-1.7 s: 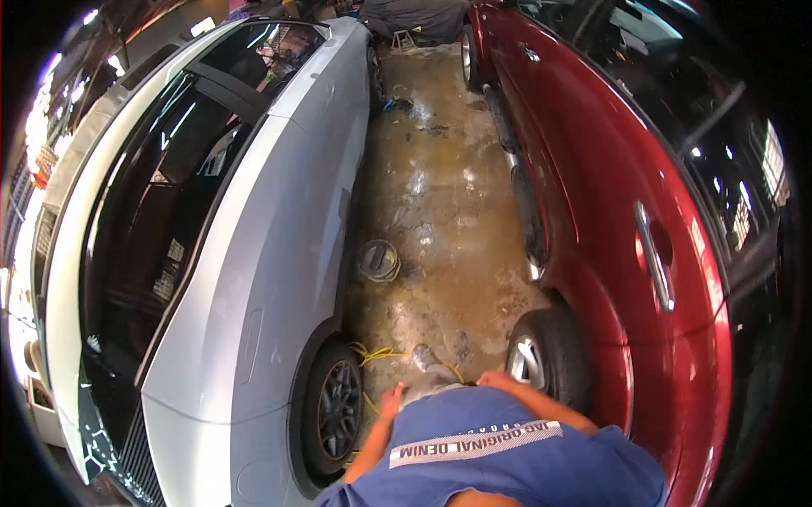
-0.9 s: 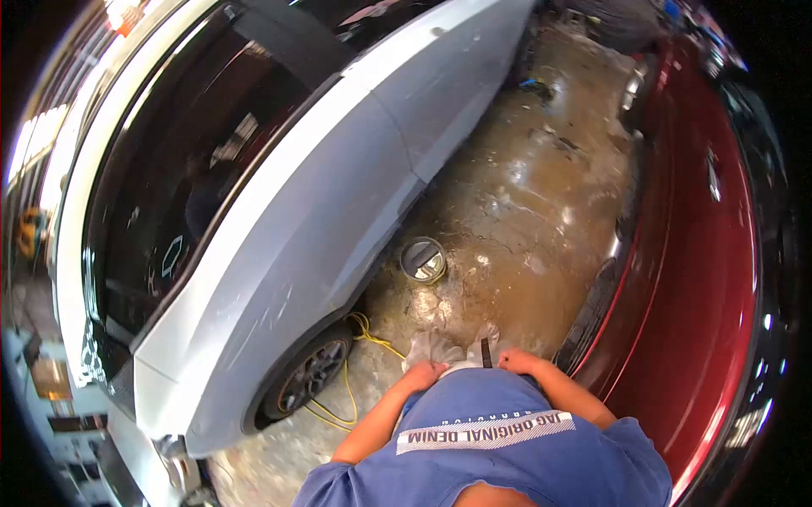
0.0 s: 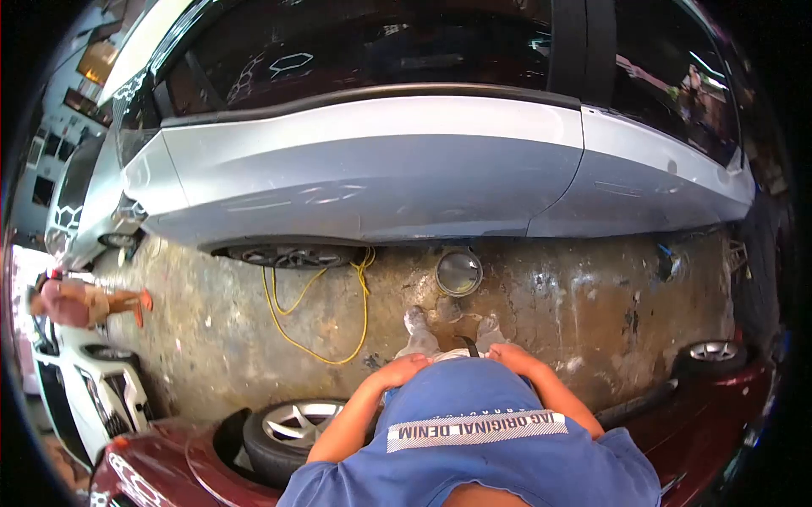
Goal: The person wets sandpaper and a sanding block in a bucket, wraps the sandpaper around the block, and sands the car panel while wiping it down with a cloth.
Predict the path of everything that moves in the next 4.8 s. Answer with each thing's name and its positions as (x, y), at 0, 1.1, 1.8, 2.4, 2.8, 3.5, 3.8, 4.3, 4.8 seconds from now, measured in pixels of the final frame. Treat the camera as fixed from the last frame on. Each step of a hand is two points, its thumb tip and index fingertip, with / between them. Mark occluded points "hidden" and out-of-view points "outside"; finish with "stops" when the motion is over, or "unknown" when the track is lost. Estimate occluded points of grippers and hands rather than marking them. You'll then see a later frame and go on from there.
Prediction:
large olive-yellow sandpaper sheet: hidden (461, 288) (448, 272) (458, 270) (447, 273) (448, 271) stops
left hand: (430, 359)/(430, 365) (439, 271)/(431, 271) (438, 270)/(433, 268) (451, 279)/(442, 266) (447, 271)/(449, 269) (441, 268)/(442, 268) (446, 269)/(448, 270) (440, 266)/(443, 264) (438, 265)/(440, 262)
right hand: (485, 355)/(496, 359) (458, 259)/(458, 259) (456, 275)/(455, 271) (463, 273)/(460, 273) (461, 274)/(463, 271) (462, 266)/(465, 256) (461, 268)/(460, 261) (454, 292)/(451, 286) (463, 294)/(462, 294)

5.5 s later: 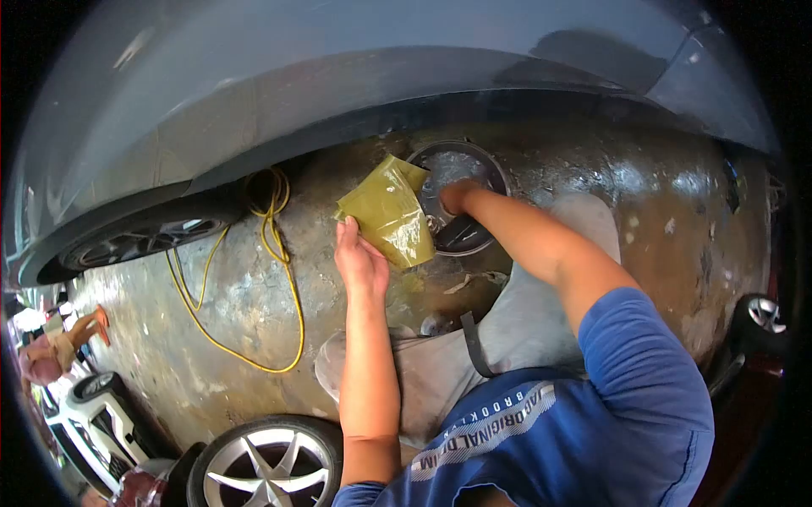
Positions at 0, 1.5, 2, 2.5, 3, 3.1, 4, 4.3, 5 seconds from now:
large olive-yellow sandpaper sheet: (387, 210) (386, 221) (379, 222) (379, 194) (436, 192) (441, 197) hidden hidden hidden
folded gray sandpaper with tan backing: hidden hidden hidden (465, 165) (486, 158) (485, 158) (441, 187) stops
left hand: (350, 217)/(354, 204) (347, 223)/(355, 209) (340, 223)/(347, 213) (336, 189)/(336, 183) (424, 194)/(424, 191) (434, 201)/(428, 202) (427, 189)/(425, 191) (422, 187)/(416, 192) (406, 186)/(408, 169)
right hand: (447, 205)/(449, 201) (432, 217)/(437, 215) (428, 212)/(435, 209) (466, 176)/(474, 180) (491, 172)/(489, 177) (491, 172)/(489, 177) (454, 173)/(453, 169) (454, 176)/(451, 168) (459, 163)/(461, 176)

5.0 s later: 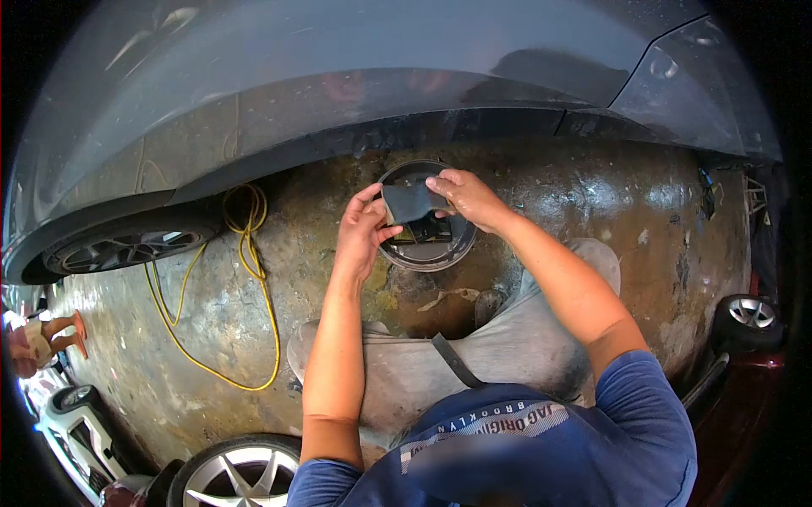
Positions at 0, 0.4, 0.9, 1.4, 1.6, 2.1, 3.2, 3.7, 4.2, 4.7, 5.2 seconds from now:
folded gray sandpaper with tan backing: (412, 202) (428, 210) (411, 205) (406, 201) (407, 206) (415, 210) (419, 175) (404, 196) (389, 201) (385, 198) (377, 228)
left hand: (377, 202)/(380, 187) (393, 218)/(394, 204) (374, 200)/(380, 203) (364, 195)/(370, 201) (365, 196)/(370, 200) (426, 245)/(423, 242) (422, 228)/(395, 188) (386, 203)/(380, 208) (363, 207)/(363, 211) (379, 216)/(375, 207) (379, 233)/(383, 225)
right hand: (428, 180)/(430, 193) (425, 179)/(432, 199) (423, 183)/(418, 192) (424, 192)/(418, 201) (427, 195)/(416, 195) (428, 213)/(426, 210) (446, 169)/(443, 170) (420, 171)/(416, 177) (405, 195)/(396, 191) (408, 188)/(404, 183) (391, 219)/(390, 219)

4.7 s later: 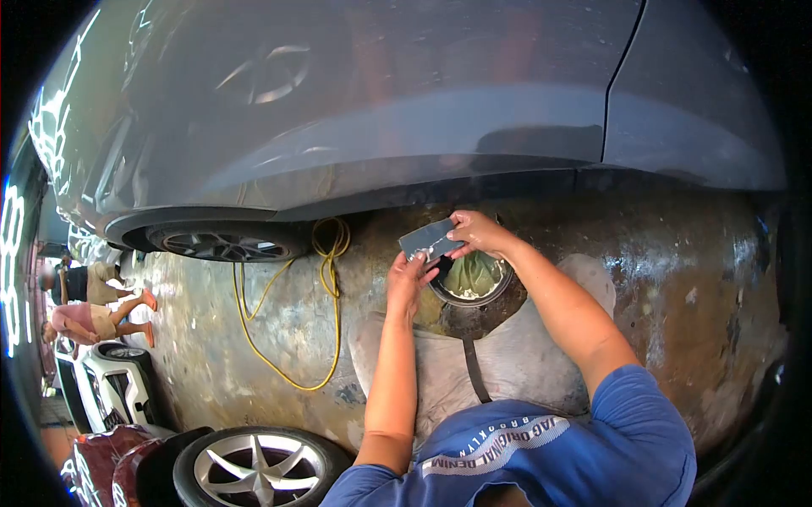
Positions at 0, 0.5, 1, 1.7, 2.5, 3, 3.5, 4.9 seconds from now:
folded gray sandpaper with tan backing: (429, 241) (426, 265) (445, 255) hidden hidden (455, 245) (747, 205) hidden
light green cloth: (472, 275) (472, 275) (468, 263) (461, 243) (446, 272) (427, 294) (96, 258) hidden
left hand: (422, 253)/(421, 247) (426, 269)/(432, 263) (434, 257)/(446, 257) (460, 260)/(465, 251) (432, 249)/(446, 248) (417, 275)/(437, 270) (23, 224)/(117, 154) unknown
right hand: (447, 234)/(445, 231) (437, 258)/(438, 259) (472, 284)/(474, 280) (471, 220)/(452, 212) (440, 255)/(436, 240) (439, 230)/(440, 236) (751, 202)/(739, 177) (678, 359)/(680, 325)

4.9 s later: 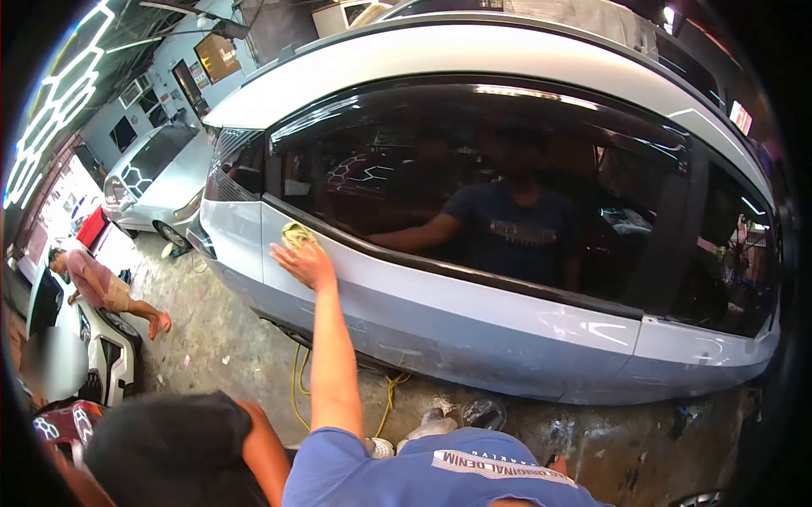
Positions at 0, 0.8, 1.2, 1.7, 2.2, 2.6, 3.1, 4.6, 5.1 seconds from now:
folded gray sandpaper with tan backing: hidden (530, 434) (524, 438) (544, 474) (566, 459) (627, 348) (610, 333) (567, 327) (607, 340)
light green cloth: (298, 240) (397, 290) (569, 321) (622, 341) (584, 333) (586, 340) (446, 306) stops
left hand: (304, 243)/(282, 236) (404, 308)/(413, 291) (572, 339)/(597, 336) (621, 356)/(643, 351) (585, 345)/(604, 330) (578, 349)/(602, 343) (431, 317)/(456, 311) stops
right hand: (552, 463)/(556, 457) (532, 433)/(538, 424) (523, 442)/(534, 433) (542, 473)/(549, 468) (571, 457)/(575, 447) (619, 345)/(643, 334) (599, 318)/(625, 322) (548, 320)/(576, 311) (601, 326)/(626, 330)

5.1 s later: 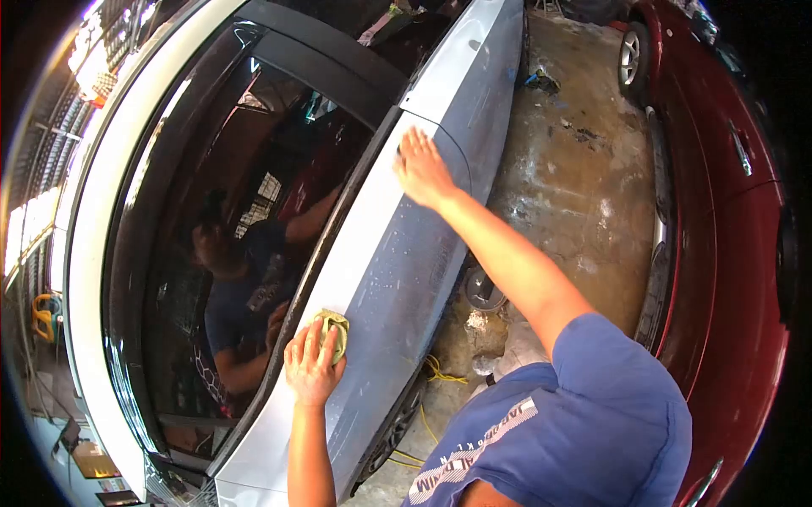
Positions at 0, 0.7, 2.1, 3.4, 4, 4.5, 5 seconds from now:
folded gray sandpaper with tan backing: (410, 155) (404, 192) (391, 209) (431, 141) (382, 227) (392, 179) (317, 363)
light green cloth: (327, 335) (329, 334) (350, 277) (350, 277) (348, 278) (330, 330) (269, 447)
left hand: (336, 354)/(334, 328) (334, 351)/(334, 327) (356, 298)/(356, 266) (353, 298)/(354, 267) (350, 300)/(352, 271) (341, 335)/(333, 319) (279, 449)/(276, 438)
right hand: (391, 159)/(405, 130) (389, 204)/(393, 173) (381, 239)/(378, 203) (417, 153)/(425, 128) (380, 259)/(367, 227) (375, 192)/(383, 155) (313, 390)/(299, 358)

